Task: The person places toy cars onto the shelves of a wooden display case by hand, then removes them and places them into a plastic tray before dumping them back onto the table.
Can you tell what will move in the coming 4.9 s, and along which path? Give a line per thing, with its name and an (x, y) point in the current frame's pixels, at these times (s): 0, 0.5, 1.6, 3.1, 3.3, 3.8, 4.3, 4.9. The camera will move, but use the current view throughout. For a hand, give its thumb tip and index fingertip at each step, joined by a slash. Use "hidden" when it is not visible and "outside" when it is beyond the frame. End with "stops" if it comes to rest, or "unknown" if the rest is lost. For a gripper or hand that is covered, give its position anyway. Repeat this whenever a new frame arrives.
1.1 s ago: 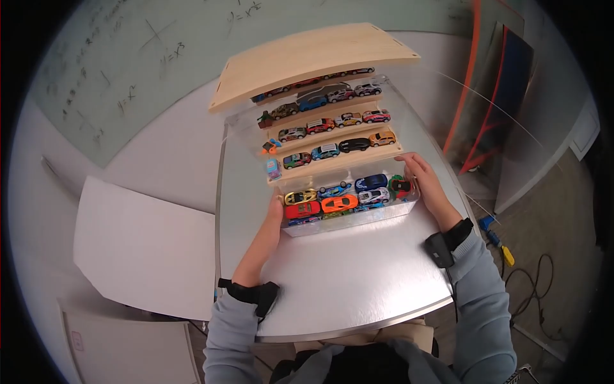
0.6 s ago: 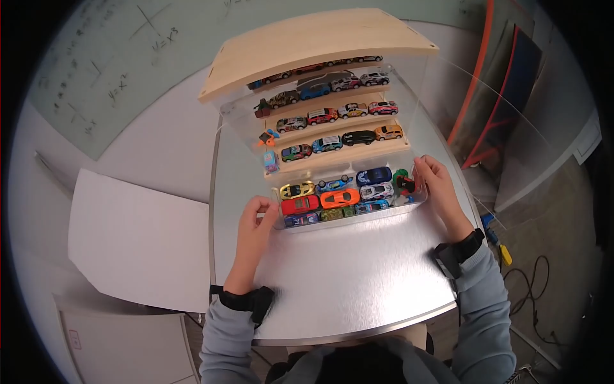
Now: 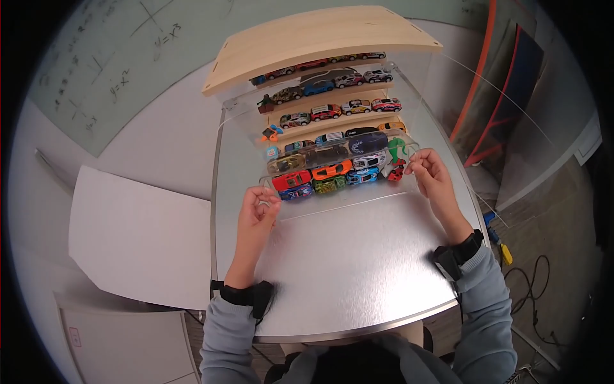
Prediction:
clear plastic tray: (341, 175) (338, 177) (345, 178) (233, 253) (234, 231) (236, 201) (226, 180) (216, 166)
bunch of assorted toy cars: (336, 168) (331, 168) (338, 195) stops
left hand: (278, 203)/(271, 192) (280, 207)/(276, 201) (282, 207)/(275, 211) (231, 183)/(234, 191) (228, 170)/(236, 172) (251, 174)/(228, 175) (237, 202)/(231, 175) (302, 160)/(297, 143)
right hand: (414, 162)/(412, 159) (408, 166)/(410, 162) (410, 170)/(402, 176) (408, 180)/(401, 179) (409, 180)/(401, 179) (410, 179)/(402, 179) (409, 174)/(399, 172) (368, 141)/(372, 125)

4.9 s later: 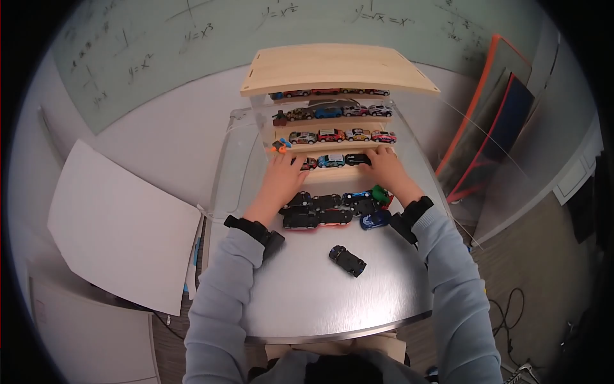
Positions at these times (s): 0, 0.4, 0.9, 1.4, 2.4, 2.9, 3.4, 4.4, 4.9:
green and red toy car: (306, 163) (321, 189) (318, 188) (316, 188) hidden hidden hidden hidden hidden
light blue and white toy car: (331, 160) (331, 160) (335, 179) (335, 180) hidden hidden hidden hidden hidden
black toy car: (358, 158) (345, 186) (345, 186) (345, 186) hidden hidden hidden hidden hidden
pastel blue and pink toy car: (278, 175) (278, 181) (288, 190) (298, 198) (298, 198) (298, 198) hidden hidden hidden
silver patterned toy car: (302, 137) (302, 137) (302, 137) (306, 139) (317, 181) (317, 181) hidden hidden hidden
red and white toy car: (331, 135) (331, 135) (331, 135) (331, 135) (324, 167) stops
silver and yellow toy car: (358, 134) (358, 134) (358, 134) (353, 139) (336, 191) stops
camouflage toy car: (299, 114) (299, 114) (299, 114) (299, 114) hidden hidden (318, 173) hidden hidden
bright blue toy car: (327, 112) (327, 112) (327, 112) (327, 112) (327, 112) (327, 112) (327, 112) (343, 145) (335, 210)
silver and red toy car: (354, 111) (354, 111) (354, 111) (354, 111) (354, 111) (353, 112) (349, 165) (360, 233) (360, 233)
left hand: (305, 174)/(303, 158) (324, 192)/(326, 174) (322, 183)/(327, 167) (295, 147)/(299, 132) (305, 124)/(301, 111) (294, 122)/(296, 105) (312, 180)/(312, 163) (339, 156)/(340, 143) (327, 135)/(319, 131)
right hand: (364, 166)/(369, 152) (361, 179)/(363, 174) (353, 160)/(349, 147) (360, 147)/(362, 135) (337, 170)/(327, 161) (362, 119)/(364, 106) (361, 174)/(361, 158) (358, 87)/(360, 80) (362, 154)/(365, 142)

